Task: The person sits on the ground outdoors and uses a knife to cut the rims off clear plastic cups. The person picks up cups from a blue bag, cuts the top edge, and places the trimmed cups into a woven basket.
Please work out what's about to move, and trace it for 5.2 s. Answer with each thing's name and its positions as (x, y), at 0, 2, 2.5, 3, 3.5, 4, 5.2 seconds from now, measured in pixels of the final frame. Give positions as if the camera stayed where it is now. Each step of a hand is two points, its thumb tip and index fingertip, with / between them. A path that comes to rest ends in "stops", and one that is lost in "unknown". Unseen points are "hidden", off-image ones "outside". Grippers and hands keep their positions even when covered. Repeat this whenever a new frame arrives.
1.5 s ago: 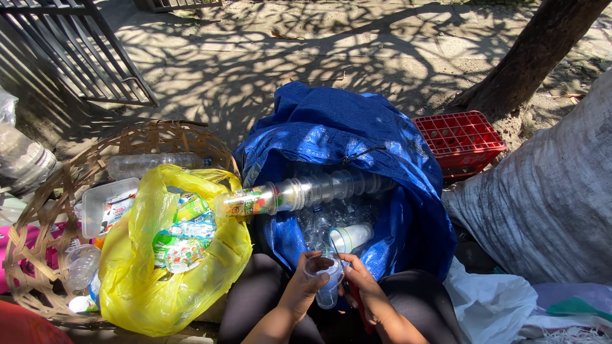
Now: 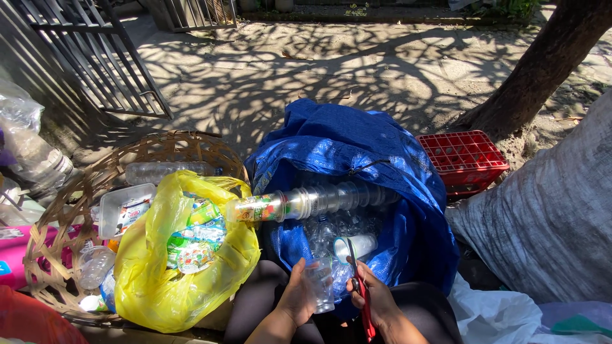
red-handled knife: (361, 287) hidden hidden (371, 272) (393, 290) (386, 283) (384, 290)
clear plastic cup: (320, 285) (19, 331) (2, 328) outside hidden hidden hidden
clear plastic cup with blue rim: (347, 248) (347, 248) (347, 248) (347, 248) (347, 248) (356, 252) (351, 260)
short stack of clear plastic cups: (361, 246) (361, 246) (361, 246) (361, 246) (361, 246) (371, 252) (365, 264)
left hand: (300, 260)/(318, 264) (33, 308)/(1, 281) (21, 305)/outside outside/(74, 319) (353, 277)/(345, 265) (349, 264)/(349, 262) (346, 261)/(343, 260)

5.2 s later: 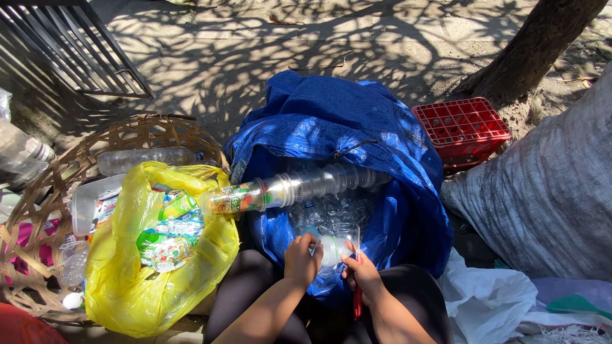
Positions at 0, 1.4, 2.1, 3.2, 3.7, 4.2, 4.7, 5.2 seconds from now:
red-handled knife: (359, 275) (310, 279) (317, 275) (315, 275) (323, 266) (318, 278) (316, 278) (318, 269)
clear plastic cup with blue rim: (319, 248) (287, 266) (291, 279) (294, 300) (299, 297) (293, 295) (290, 300) (299, 296)
left hand: (319, 247)/(315, 246) (305, 277)/(284, 240) (309, 294)/(297, 255) (302, 269)/(305, 267) (306, 271)/(306, 268) (303, 274)/(302, 269) (303, 272)/(302, 270) (307, 271)/(308, 268)
right hand: (346, 257)/(346, 243) (312, 291)/(310, 265) (322, 288)/(314, 269) (315, 287)/(309, 266) (326, 276)/(321, 258) (314, 284)/(309, 262) (317, 288)/(309, 269) (320, 279)/(315, 261)

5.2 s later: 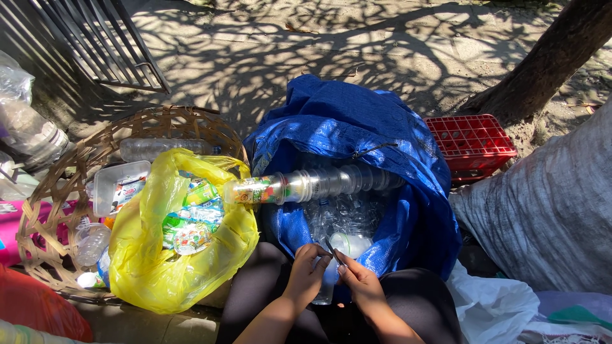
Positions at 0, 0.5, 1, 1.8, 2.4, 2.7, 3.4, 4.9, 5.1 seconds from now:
red-handled knife: (338, 260) (338, 264) (338, 264) (353, 281) (355, 282) (341, 266) (340, 264) (351, 280) (352, 281)
clear plastic cup with blue rim: (325, 281) (322, 270) (325, 268) (330, 275) (330, 277) (326, 276) (325, 275) (328, 277) (328, 279)
right hand: (340, 269)/(335, 253) (339, 272)/(337, 250) (341, 268)/(337, 250) (351, 261)/(340, 248) (353, 261)/(339, 251) (342, 268)/(339, 248) (339, 267)/(338, 249) (348, 259)/(336, 249) (351, 257)/(335, 250)

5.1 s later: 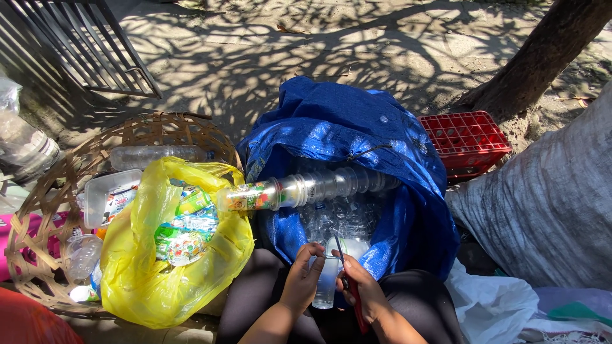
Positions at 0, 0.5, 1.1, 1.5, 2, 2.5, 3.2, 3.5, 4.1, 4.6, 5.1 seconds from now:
red-handled knife: (350, 283) (339, 265) (346, 279) (348, 282) (350, 281) (343, 267) (336, 264) (336, 263) (338, 266) (345, 279) (348, 279)
right hand: (348, 259)/(332, 252) (340, 266)/(335, 250) (345, 260)/(333, 248) (346, 261)/(334, 249) (350, 261)/(333, 253) (342, 266)/(337, 248) (337, 272)/(336, 249) (337, 270)/(335, 248) (339, 264)/(333, 248) (343, 263)/(333, 250) (346, 262)/(334, 251)

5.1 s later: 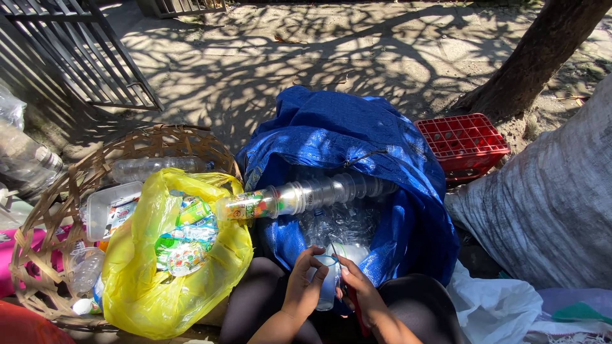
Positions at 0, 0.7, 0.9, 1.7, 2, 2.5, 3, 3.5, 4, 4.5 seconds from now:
red-handled knife: (347, 284) (348, 285) (347, 285) (348, 286) (337, 272) (335, 269) (345, 283) (348, 286) (345, 287) (333, 267)
left hand: (328, 272)/(324, 273) (315, 260)/(319, 261) (312, 261)/(319, 263) (324, 269)/(324, 269) (329, 270)/(325, 269) (329, 272)/(325, 273) (327, 270)/(324, 271) (316, 262)/(321, 259) (316, 261)/(316, 266) (320, 265)/(320, 267)

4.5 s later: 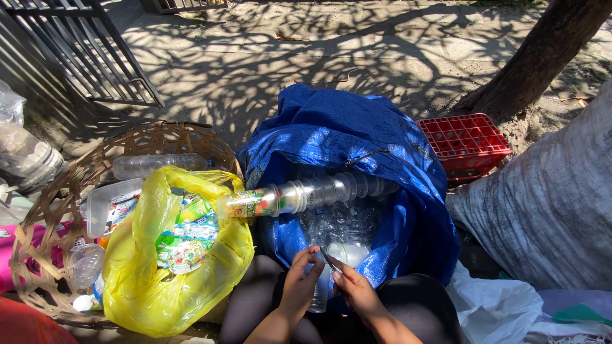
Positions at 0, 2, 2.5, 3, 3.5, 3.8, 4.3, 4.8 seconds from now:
red-handled knife: (335, 268) (40, 265) outside (45, 270) (373, 273) (364, 295) (346, 304) (341, 304)
clear plastic cup with blue rim: (318, 285) outside outside outside outside hidden hidden hidden
short stack of clear plastic cups: (348, 254) hidden hidden hidden (332, 268) (338, 270) (336, 270) (336, 266)
right hand: (336, 272)/(328, 259) (3, 305)/(6, 241) outside (35, 313)/(29, 253) (357, 263)/(355, 260) (349, 286)/(350, 279) (343, 283)/(341, 273) (341, 284)/(346, 273)

